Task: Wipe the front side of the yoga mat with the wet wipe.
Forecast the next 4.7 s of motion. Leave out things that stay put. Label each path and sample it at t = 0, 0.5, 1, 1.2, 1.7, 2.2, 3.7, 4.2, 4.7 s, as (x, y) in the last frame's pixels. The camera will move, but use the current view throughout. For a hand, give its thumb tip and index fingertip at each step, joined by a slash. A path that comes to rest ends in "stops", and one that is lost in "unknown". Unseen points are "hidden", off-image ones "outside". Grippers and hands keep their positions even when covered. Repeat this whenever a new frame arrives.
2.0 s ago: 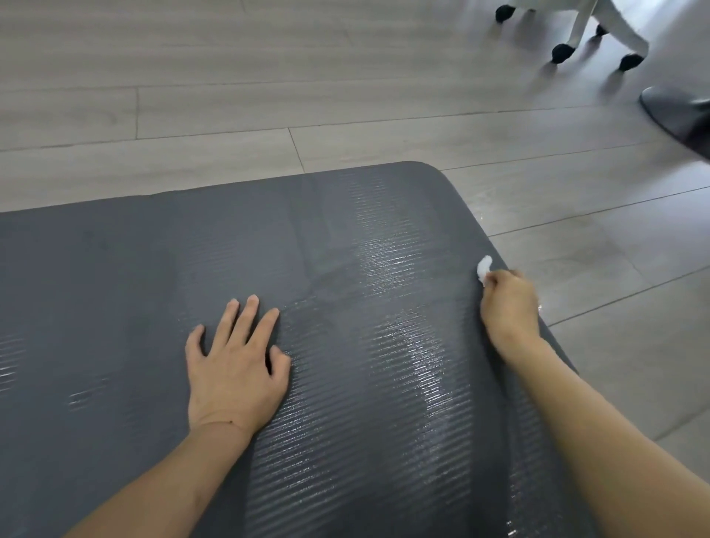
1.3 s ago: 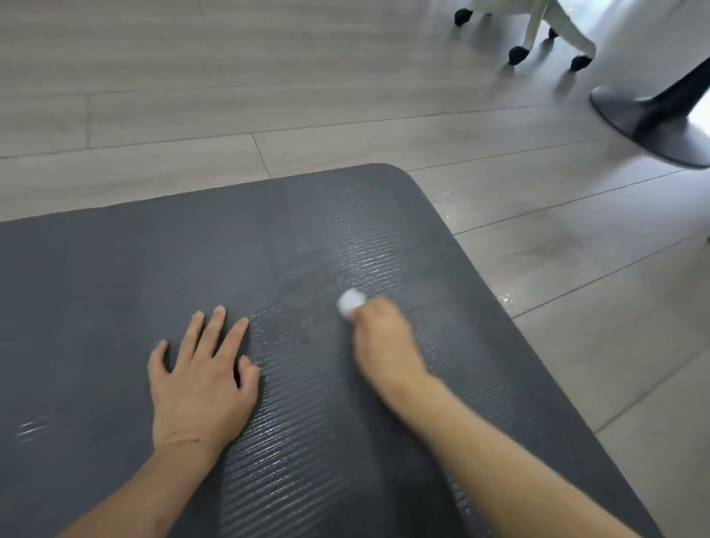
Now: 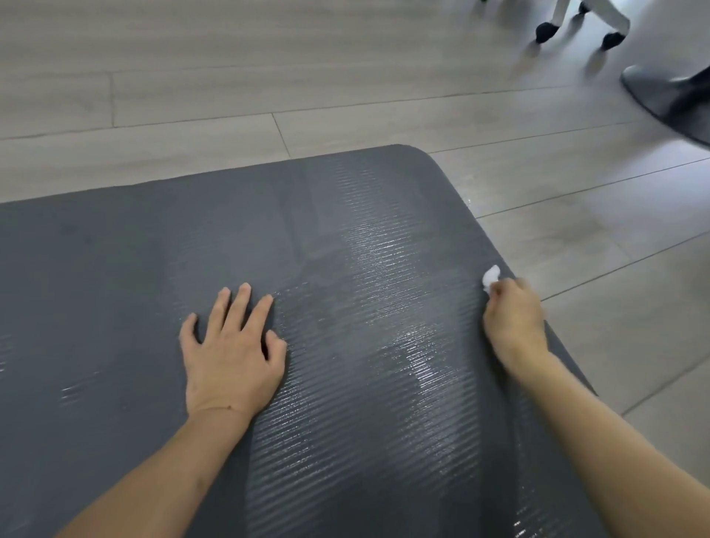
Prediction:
white wet wipe: (491, 278) (497, 277) (507, 280) (376, 322) (368, 331) (386, 339) (418, 354) (456, 329) (509, 320)
left hand: (268, 331)/(262, 300) (268, 332)/(261, 301) (267, 331)/(260, 300) (268, 331)/(259, 302) (268, 332)/(259, 301) (269, 332)/(260, 302) (318, 524)/(258, 395) (303, 528)/(261, 395) (300, 524)/(260, 392)
right hand: (505, 293)/(500, 295) (514, 292)/(510, 294) (523, 290)/(515, 295) (390, 338)/(385, 336) (375, 342)/(377, 341) (406, 367)/(396, 358) (433, 370)/(425, 365) (466, 348)/(456, 342) (516, 328)/(511, 335)

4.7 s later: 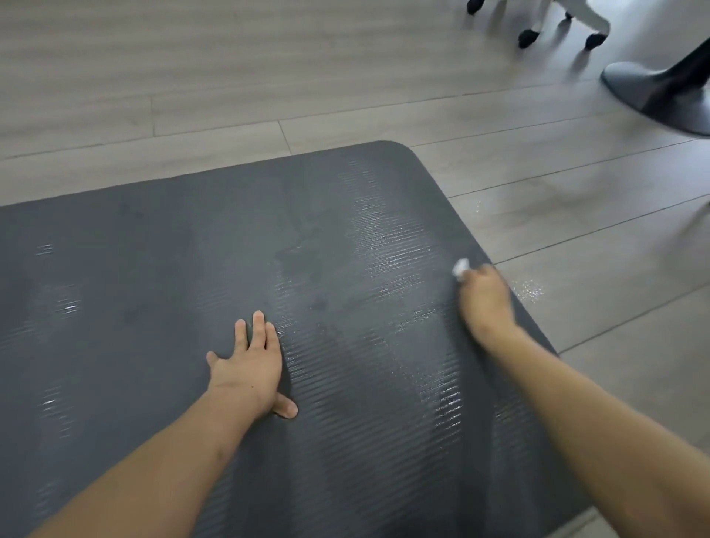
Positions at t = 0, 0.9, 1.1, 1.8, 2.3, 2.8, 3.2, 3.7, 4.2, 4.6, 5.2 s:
white wet wipe: (461, 270) (351, 330) (496, 283) (368, 331) (408, 313) (505, 277) (376, 343) (413, 333) (451, 333) (397, 365) (508, 329)
left hand: (291, 416)/(263, 324) (292, 412)/(264, 322) (293, 413)/(265, 323) (291, 413)/(263, 323) (293, 410)/(265, 322) (293, 410)/(266, 322) (292, 412)/(265, 323) (292, 412)/(264, 323) (306, 421)/(287, 354) (317, 516)/(281, 392) (317, 514)/(283, 393)
right hand: (465, 274)/(465, 283) (368, 351)/(366, 346) (505, 293)/(505, 300) (381, 340)/(384, 348) (421, 332)/(415, 329) (508, 294)/(504, 288) (397, 357)/(390, 352) (432, 347)/(426, 346) (466, 350)/(460, 348) (418, 378)/(410, 370) (519, 343)/(513, 347)

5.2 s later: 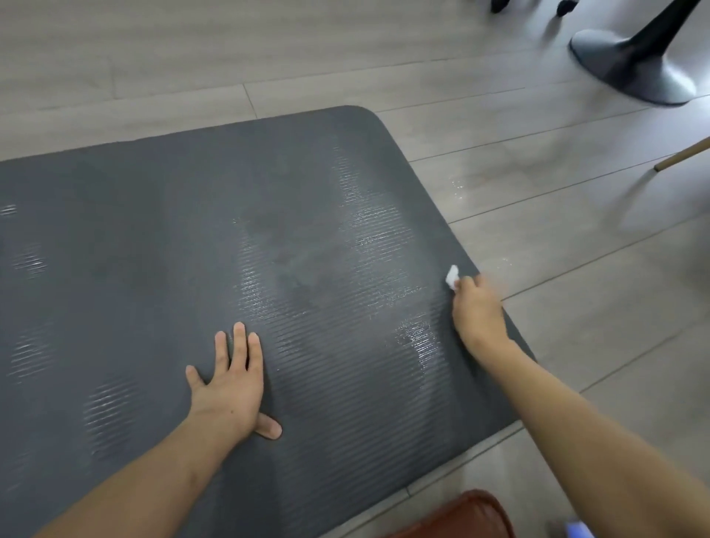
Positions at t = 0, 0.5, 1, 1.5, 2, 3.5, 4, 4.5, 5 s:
white wet wipe: (453, 277) (445, 275) (384, 313) (382, 333) (383, 322) (345, 277) (349, 362) (335, 394) (360, 384)
right hand: (461, 289)/(457, 293) (454, 288)/(453, 290) (397, 325)/(396, 328) (405, 347)/(401, 347) (396, 334)/(398, 339) (356, 297)/(353, 292) (367, 389)/(359, 381) (358, 417)/(348, 408) (384, 406)/(373, 403)

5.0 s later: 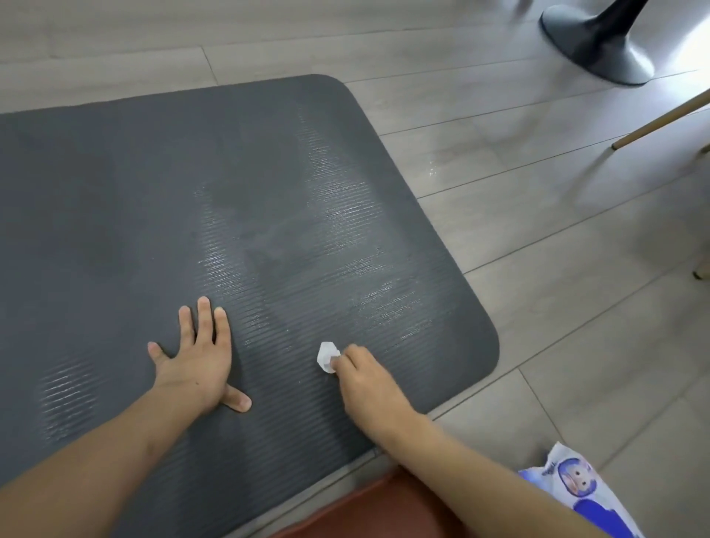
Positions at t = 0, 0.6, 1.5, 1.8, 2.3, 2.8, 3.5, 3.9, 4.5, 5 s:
white wet wipe: (328, 356) (412, 259) (345, 342) (320, 369) (333, 380) (351, 346) (437, 257) (442, 260) (423, 269) (414, 295)
right hand: (352, 376)/(341, 373) (424, 273)/(419, 276) (372, 358)/(365, 358) (343, 399)/(333, 388) (358, 395)/(351, 397) (376, 364)/(370, 363) (453, 267)/(452, 268) (451, 263)/(452, 268) (440, 281)/(438, 280) (423, 313)/(420, 310)

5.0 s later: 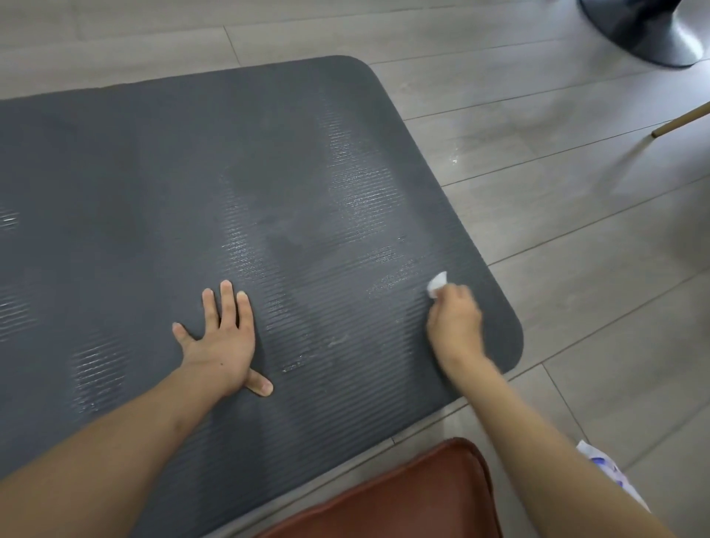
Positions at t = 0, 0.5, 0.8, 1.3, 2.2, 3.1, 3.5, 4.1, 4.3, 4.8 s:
white wet wipe: (437, 285) (362, 287) (432, 294) (450, 314) (462, 300) (389, 355) (400, 376) (413, 383) (511, 343) (503, 338)
left hand: (271, 394)/(233, 295) (270, 394)/(233, 295) (270, 396)/(234, 295) (271, 394)/(234, 294) (299, 448)/(258, 349) (301, 450)/(258, 349) stops
right hand: (446, 304)/(443, 300) (373, 310)/(366, 301) (449, 308)/(448, 303) (472, 324)/(470, 322) (473, 312)/(468, 307) (407, 367)/(404, 366) (420, 399)/(407, 395) (433, 398)/(429, 397) (513, 340)/(529, 359) (503, 334)/(516, 352)

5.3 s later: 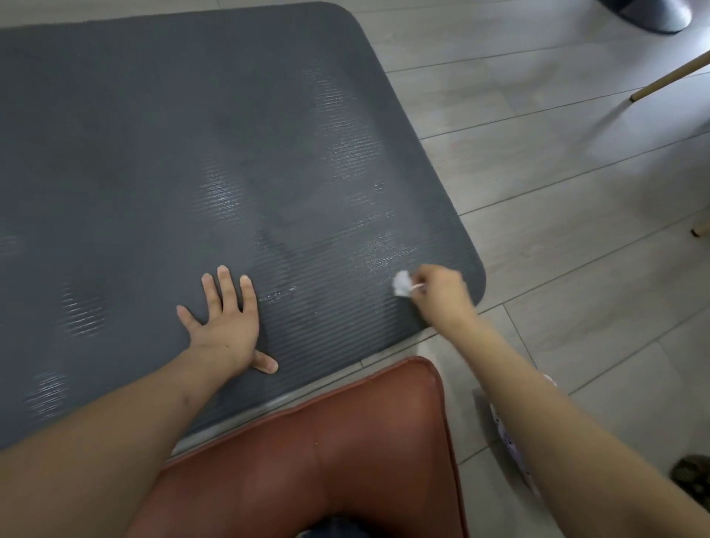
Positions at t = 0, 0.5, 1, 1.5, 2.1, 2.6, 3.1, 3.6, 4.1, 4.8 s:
white wet wipe: (403, 284) (371, 275) (331, 272) (354, 306) (469, 275) (424, 272) (320, 254) (244, 259) (155, 93) (102, 19)
left hand: (279, 372)/(237, 280) (276, 373)/(236, 281) (273, 375)/(236, 280) (272, 374)/(235, 282) (277, 370)/(238, 278) (278, 368)/(239, 276) (192, 312)/(194, 282) (160, 284)/(167, 260) (65, 152)/(67, 138) (21, 81)/(21, 63)
right hand: (402, 285)/(414, 295) (377, 287)/(374, 273) (348, 288)/(338, 280) (367, 322)/(355, 315) (467, 296)/(461, 288) (418, 286)/(409, 279) (324, 272)/(316, 261) (260, 274)/(244, 264) (166, 110)/(159, 102) (112, 32)/(105, 29)

